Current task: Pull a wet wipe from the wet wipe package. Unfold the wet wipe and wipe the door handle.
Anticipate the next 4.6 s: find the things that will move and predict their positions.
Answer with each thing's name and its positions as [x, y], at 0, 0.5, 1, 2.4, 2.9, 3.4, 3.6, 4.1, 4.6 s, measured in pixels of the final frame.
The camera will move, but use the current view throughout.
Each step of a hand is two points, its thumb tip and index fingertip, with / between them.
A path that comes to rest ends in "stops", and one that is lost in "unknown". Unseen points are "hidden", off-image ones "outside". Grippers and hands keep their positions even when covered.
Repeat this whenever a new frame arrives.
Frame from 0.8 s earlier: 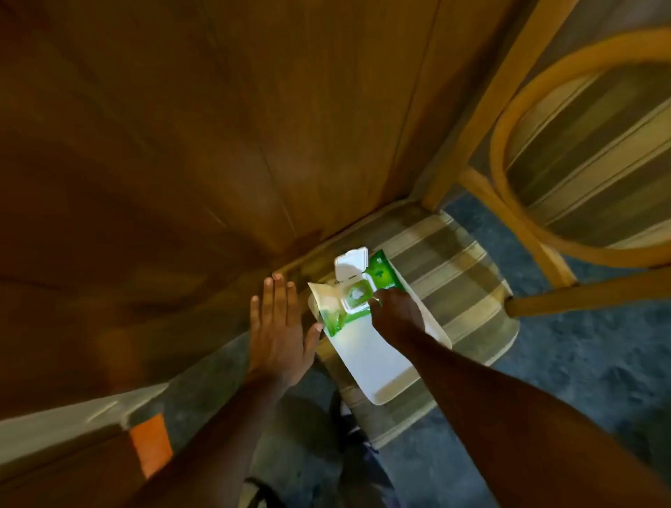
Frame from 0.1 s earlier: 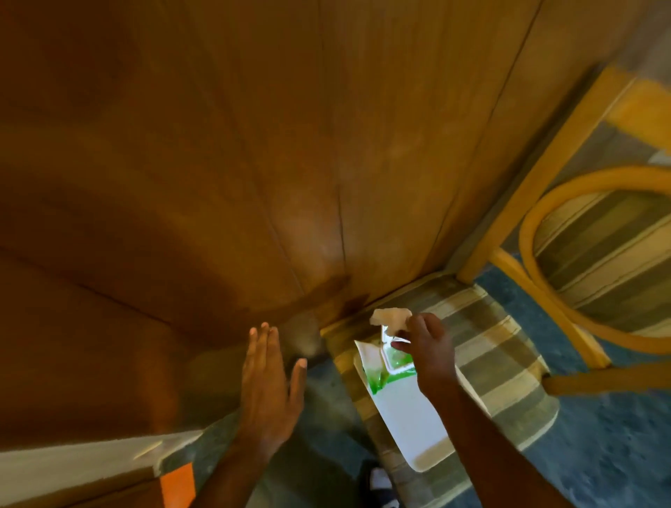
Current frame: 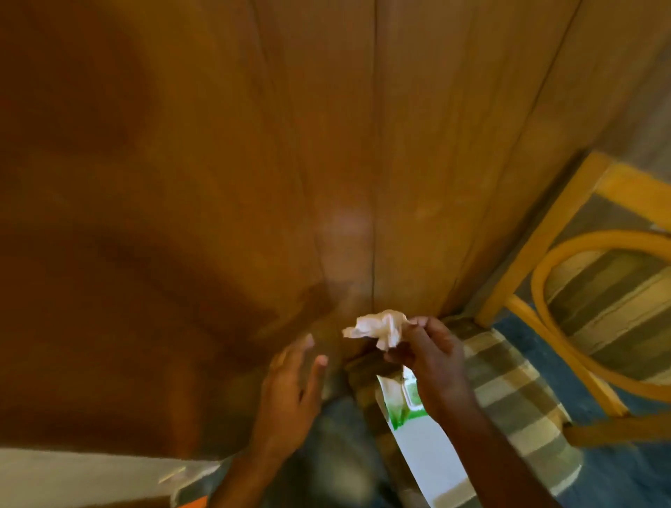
white wet wipe: [380, 328] [37, 333] outside hidden outside outside outside outside outside
left hand: [324, 356]/[313, 336] outside outside unknown
right hand: [402, 325]/[398, 330] [165, 264]/[150, 207] outside/[20, 324] unknown

